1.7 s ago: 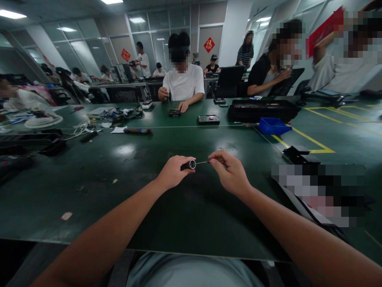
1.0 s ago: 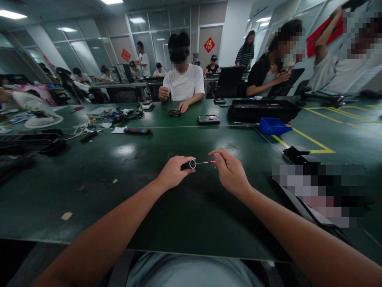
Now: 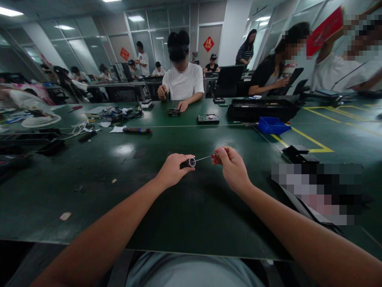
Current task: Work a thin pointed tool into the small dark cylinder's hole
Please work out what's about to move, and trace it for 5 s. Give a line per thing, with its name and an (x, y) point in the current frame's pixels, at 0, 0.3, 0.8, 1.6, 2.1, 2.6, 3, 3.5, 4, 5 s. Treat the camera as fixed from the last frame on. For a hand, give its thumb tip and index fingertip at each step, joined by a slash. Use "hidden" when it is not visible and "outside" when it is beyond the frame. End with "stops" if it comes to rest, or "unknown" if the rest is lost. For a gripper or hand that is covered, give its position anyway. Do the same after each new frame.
right hand: (218, 148)/(214, 153) (213, 151)/(213, 160) (213, 153)/(210, 158) (218, 146)/(214, 152) (218, 147)/(214, 152) (217, 149)/(213, 152) (211, 155)/(210, 157) (213, 154)/(211, 151) (219, 147)/(215, 152) (210, 156)/(207, 160)

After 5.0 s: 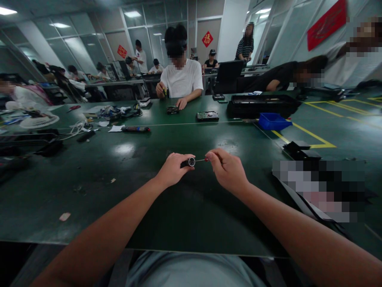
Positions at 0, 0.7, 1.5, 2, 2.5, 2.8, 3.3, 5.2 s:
small dark cylinder with silver rim: (189, 163) (189, 160) (188, 162) (182, 154) (188, 165) (183, 162) (175, 156) hidden
left hand: (194, 167)/(196, 158) (192, 165)/(196, 155) (190, 168)/(194, 157) (187, 156)/(186, 148) (193, 166)/(195, 162) (196, 173)/(195, 169) (181, 146)/(185, 146) unknown
right hand: (209, 154)/(206, 158) (219, 142)/(215, 150) (213, 150)/(211, 153) (215, 148)/(212, 151) (213, 149)/(210, 153) (213, 149)/(210, 152) (212, 150)/(210, 154) (208, 152)/(206, 157)

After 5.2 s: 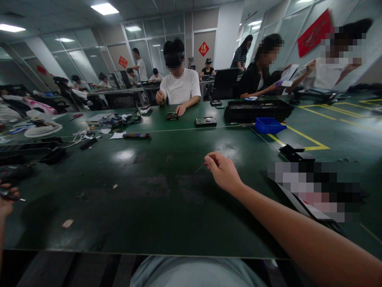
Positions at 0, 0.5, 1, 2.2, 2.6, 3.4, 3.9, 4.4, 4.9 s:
small dark cylinder with silver rim: hidden hidden (78, 165) (186, 161) (188, 163) stops
thin red-handled screwdriver: (205, 165) (205, 165) (205, 165) (207, 160) (206, 159) (206, 157) (205, 158) stops
right hand: (206, 157)/(205, 162) (206, 157)/(204, 162) (206, 157)/(205, 163) (211, 153)/(208, 155) (209, 155)/(207, 155) (212, 154)/(210, 152) (209, 155)/(209, 159) (206, 157)/(212, 164) (206, 157)/(214, 165)

